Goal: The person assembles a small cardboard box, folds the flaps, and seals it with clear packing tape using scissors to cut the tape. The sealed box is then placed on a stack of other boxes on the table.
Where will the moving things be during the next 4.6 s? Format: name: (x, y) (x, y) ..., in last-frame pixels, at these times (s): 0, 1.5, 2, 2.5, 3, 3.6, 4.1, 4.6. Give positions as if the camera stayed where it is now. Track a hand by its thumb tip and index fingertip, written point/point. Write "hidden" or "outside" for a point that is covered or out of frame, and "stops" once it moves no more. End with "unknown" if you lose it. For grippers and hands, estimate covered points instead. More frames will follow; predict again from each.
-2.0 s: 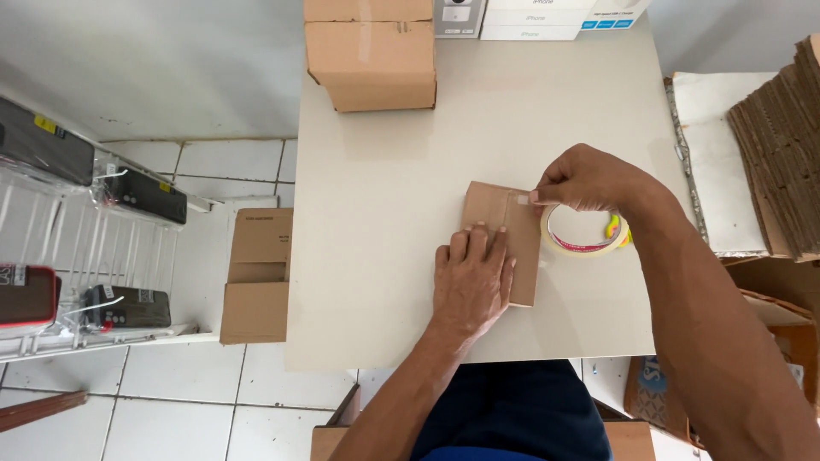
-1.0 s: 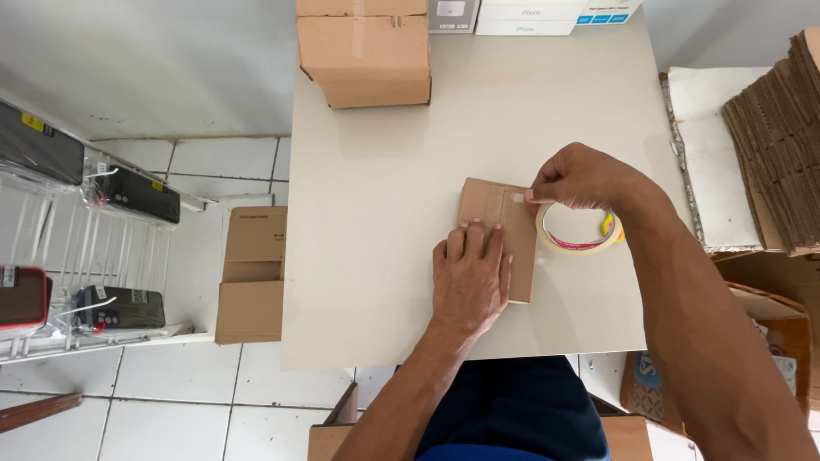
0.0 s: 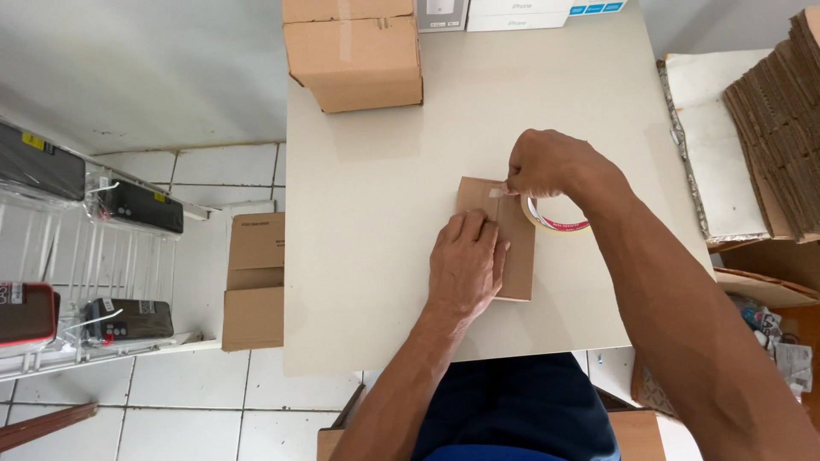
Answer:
roll of clear tape: (559, 205) (543, 206) (545, 208) (546, 213) (543, 207) (556, 169) (560, 179) hidden
left hand: (503, 244)/(493, 231) (501, 233)/(487, 203) (503, 236)/(490, 190) (504, 236)/(494, 199) (503, 236)/(492, 197) stops
right hand: (517, 191)/(516, 190) (507, 183)/(515, 178) (509, 185)/(517, 183) (509, 185)/(515, 188) (527, 189)/(520, 172) (531, 195)/(524, 201) (549, 202)/(534, 203) (542, 193)/(552, 206)

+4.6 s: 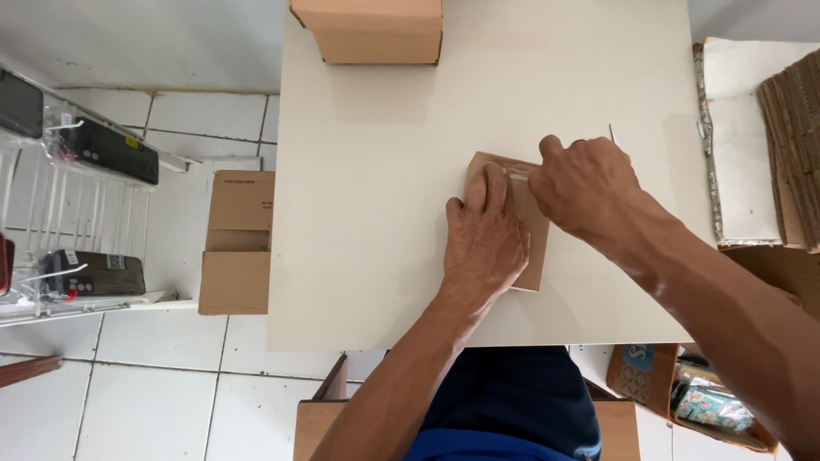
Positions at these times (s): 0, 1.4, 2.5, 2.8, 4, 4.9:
small cardboard box: (507, 222) (508, 219) (523, 225) (529, 231) (597, 283) (594, 284)
roll of clear tape: hidden (612, 181) (599, 176) (611, 176) (610, 214) (610, 176)
left hand: (515, 220)/(502, 174) (537, 225)/(529, 177) (537, 171)/(535, 167) (558, 179)/(558, 153) (588, 242)/(585, 213) (576, 239)/(585, 217)
right hand: (561, 176)/(569, 191) (556, 209)/(555, 193) (593, 182)/(593, 168) (612, 184)/(606, 177) (608, 229)/(604, 224) (619, 172)/(602, 168)

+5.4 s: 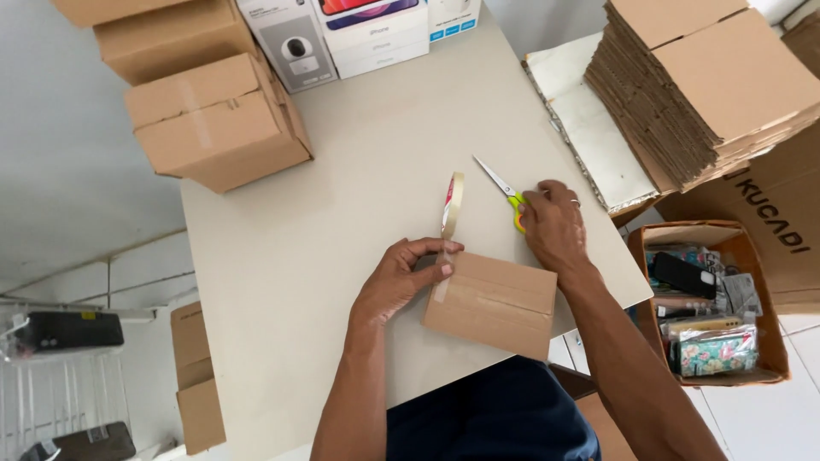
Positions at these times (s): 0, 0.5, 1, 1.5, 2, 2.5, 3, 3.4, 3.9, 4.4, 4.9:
small cardboard box: (492, 303) (487, 309) (471, 283) (470, 294) (466, 287) (468, 291) stops
yellow and orange scissors: (510, 193) (510, 204) (508, 202) (506, 204) (500, 230) (496, 234) (499, 232) (503, 235) (484, 239) (490, 231) (486, 171)
left hand: (457, 272)/(458, 250) (455, 274)/(456, 252) (431, 263)/(427, 237) (423, 271)/(423, 255) (420, 266)/(418, 250) (427, 270)/(421, 246) (434, 273)/(425, 248) (428, 270)/(425, 248) (436, 271)/(428, 246) (437, 275)/(425, 239) (435, 278)/(424, 242)
right hand: (526, 207)/(528, 195) (542, 231)/(528, 206) (538, 215)/(527, 195) (537, 218)/(509, 197) (536, 231)/(505, 228) (523, 236)/(504, 226) (531, 234)/(508, 223) (536, 225)/(509, 232) (516, 237)/(493, 232) (524, 231)/(497, 221) (522, 185)/(508, 178)

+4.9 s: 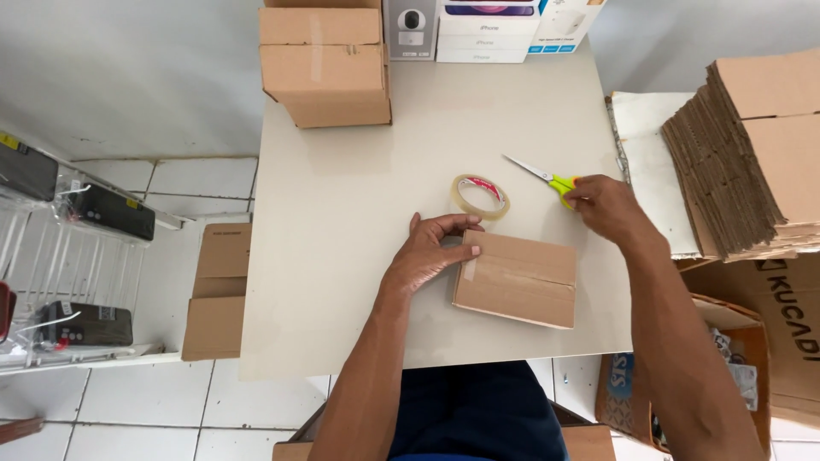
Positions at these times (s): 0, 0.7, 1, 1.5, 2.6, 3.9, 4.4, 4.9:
small cardboard box: (515, 279) (517, 283) (516, 283) (510, 289) (473, 293) (451, 291) (459, 291) (461, 290)
roll of clear tape: (479, 196) (479, 196) (479, 196) (472, 200) (534, 194) (459, 205) (469, 231) (466, 231)
left hand: (484, 256)/(480, 222) (483, 242)/(482, 224) (482, 242)/(483, 219) (479, 244)/(480, 223) (428, 287)/(429, 275) (453, 281)/(433, 245) (453, 270)/(443, 243) (451, 244)/(446, 236)
right hand: (577, 205)/(565, 195) (458, 309)/(469, 274) (455, 313)/(466, 274) (499, 224)/(482, 214) (538, 224)/(534, 214) (477, 230)/(469, 215) (479, 249)/(467, 234) (476, 252)/(461, 236)

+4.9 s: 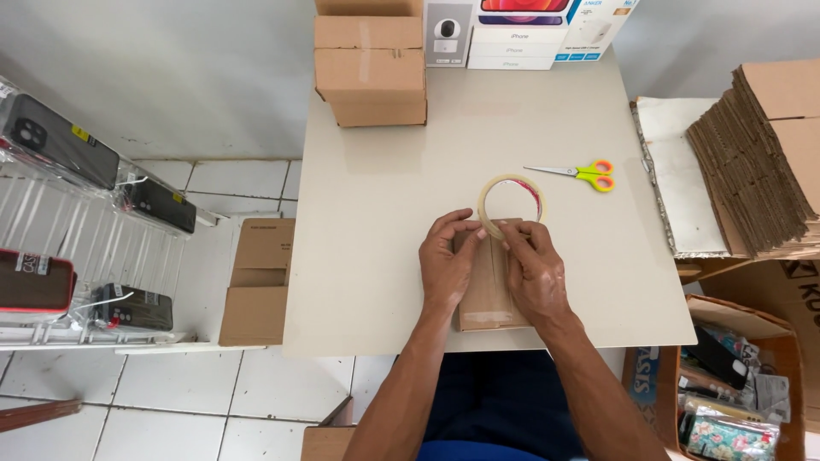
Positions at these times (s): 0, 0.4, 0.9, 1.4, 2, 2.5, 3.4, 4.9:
roll of clear tape: (510, 207) (520, 210) (523, 213) (528, 216) (526, 227) (519, 225) (535, 212) hidden
left hand: (485, 231)/(480, 225) (481, 227)/(488, 227) (491, 230)/(486, 223) (494, 249)/(491, 230) (490, 254)/(489, 233) (488, 255)/(488, 234) (481, 231)/(482, 228) (465, 233)/(456, 207)
right hand: (510, 239)/(496, 223) (515, 239)/(507, 225) (518, 237)/(512, 226) (523, 240)/(519, 227) (529, 246)/(527, 225) (513, 235)/(508, 233) (519, 235)/(513, 238) (523, 218)/(510, 231)

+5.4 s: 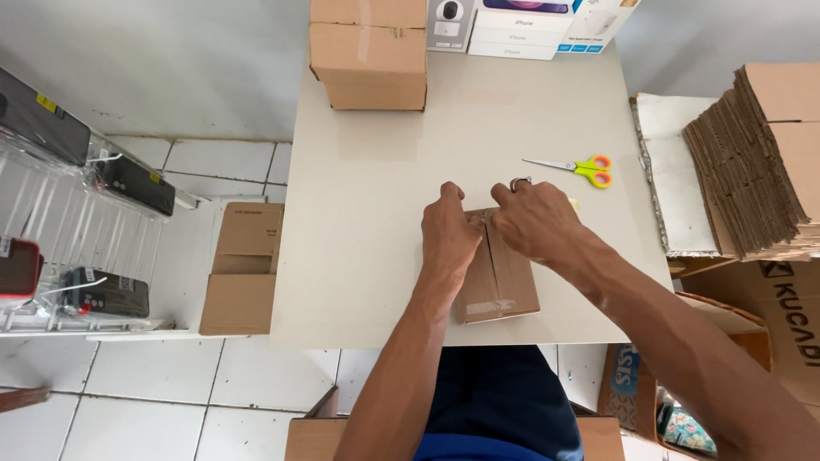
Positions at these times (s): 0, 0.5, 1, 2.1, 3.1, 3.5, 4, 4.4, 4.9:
small cardboard box: (495, 265) (501, 269) (517, 272) (521, 276) (533, 285) (524, 287) (525, 288) (527, 291) (530, 296)
roll of clear tape: (559, 202) (554, 205) (532, 194) (523, 192) (535, 208) (533, 208) (537, 208) (537, 214) (549, 222)
left hand: (469, 227)/(459, 202) (478, 230)/(482, 212) (484, 236)/(489, 215) (478, 250)/(480, 229) (492, 254)/(487, 231) (493, 256)/(508, 225) (505, 241)/(511, 229) (509, 258)/(510, 231) (517, 263)/(522, 244)
right hand: (513, 215)/(513, 223) (509, 223)/(512, 228) (514, 218)/(542, 176) (529, 206)/(545, 162) (510, 236)/(528, 207) (508, 242)/(525, 215) (514, 241)/(532, 214) (531, 244)/(535, 224) (536, 247)/(546, 228)

